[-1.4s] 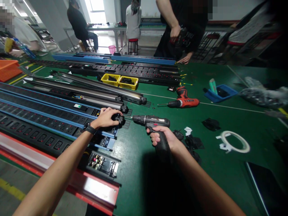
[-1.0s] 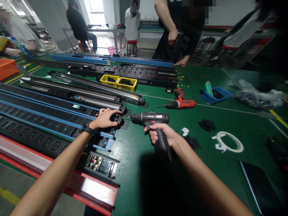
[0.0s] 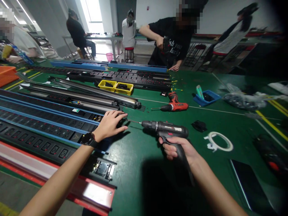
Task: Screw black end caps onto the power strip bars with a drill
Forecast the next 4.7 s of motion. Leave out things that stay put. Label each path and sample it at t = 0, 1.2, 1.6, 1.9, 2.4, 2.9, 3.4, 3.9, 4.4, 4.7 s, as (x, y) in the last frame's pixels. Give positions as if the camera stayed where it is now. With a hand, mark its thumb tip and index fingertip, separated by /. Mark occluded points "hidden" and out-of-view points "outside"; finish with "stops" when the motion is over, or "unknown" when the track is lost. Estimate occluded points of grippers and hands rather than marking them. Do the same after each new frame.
black cordless drill: (169, 133) hidden hidden (162, 142) (150, 126) (148, 127) (148, 127) (147, 127) stops
black end cap: (122, 122) (136, 125) (162, 123) stops
left hand: (127, 127)/(128, 117) (138, 125)/(135, 127) (143, 137)/(141, 135) (107, 118)/(106, 111) (114, 112)/(114, 105) (115, 115)/(113, 111) (114, 114)/(113, 113) stops

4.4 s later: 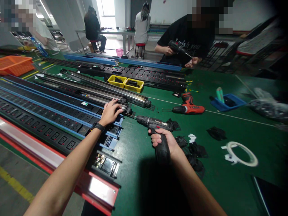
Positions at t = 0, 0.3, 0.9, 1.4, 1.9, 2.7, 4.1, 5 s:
black cordless drill: (158, 128) (156, 129) (156, 129) (168, 136) (214, 171) (181, 131) (163, 120) (161, 120)
left hand: (122, 110)/(121, 109) (122, 110)/(121, 109) (121, 111)/(121, 110) (123, 113)/(123, 110) (151, 134)/(149, 132) (128, 113)/(125, 113) (126, 118)/(126, 105) (126, 115)/(126, 104)
right hand: (156, 131)/(152, 130) (155, 132)/(152, 131) (154, 134)/(153, 134) (165, 141)/(160, 141) (209, 181)/(200, 180) (172, 135)/(167, 134) (159, 123)/(155, 123) (159, 124)/(154, 124)

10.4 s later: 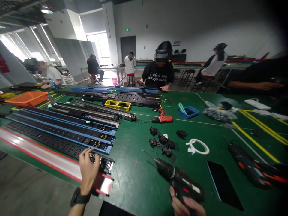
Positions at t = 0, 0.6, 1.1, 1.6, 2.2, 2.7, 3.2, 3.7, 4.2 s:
black cordless drill: (181, 182) (141, 129) (151, 130) (160, 132) (154, 131) (152, 132) stops
black and grey power strip bar: (87, 112) (88, 111) (91, 112) (95, 113) (100, 114) stops
left hand: (96, 154)/(94, 149) (116, 118)/(114, 118) (118, 118)/(117, 121) unknown
right hand: (177, 192)/(167, 189) (138, 129)/(136, 128) (149, 132)/(147, 132) (159, 135)/(155, 133) (153, 133)/(148, 133) (151, 133)/(148, 132) (152, 133)/(149, 132) (152, 132)/(149, 130) (151, 131)/(149, 130)

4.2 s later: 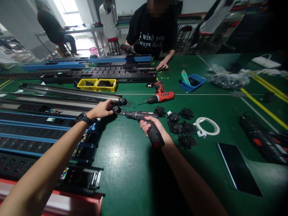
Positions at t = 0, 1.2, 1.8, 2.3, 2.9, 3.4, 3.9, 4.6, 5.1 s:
black and grey power strip bar: (60, 103) (58, 104) (55, 105) (53, 106) (49, 107) (53, 102) (54, 100) stops
right hand: (147, 119)/(145, 117) (148, 122)/(145, 118) (146, 121)/(143, 121) (144, 123)/(141, 123) (144, 124)/(141, 123) (148, 126)/(143, 125) (146, 126)/(140, 125) (143, 123)/(138, 122) (144, 123)/(138, 122)

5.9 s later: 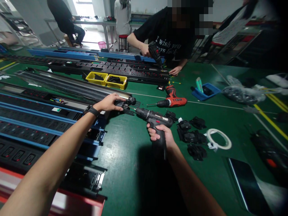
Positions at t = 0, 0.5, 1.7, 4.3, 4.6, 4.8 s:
black cordless drill: (157, 121) (156, 120) (200, 155) hidden (182, 139) (185, 140)
left hand: (123, 110)/(127, 101) (123, 110)/(126, 100) (150, 132)/(145, 127) (125, 113)/(126, 100) (127, 109)/(123, 101) (126, 108)/(123, 101)
right hand: (156, 127)/(150, 125) (157, 125)/(155, 124) (203, 167)/(190, 164) unknown

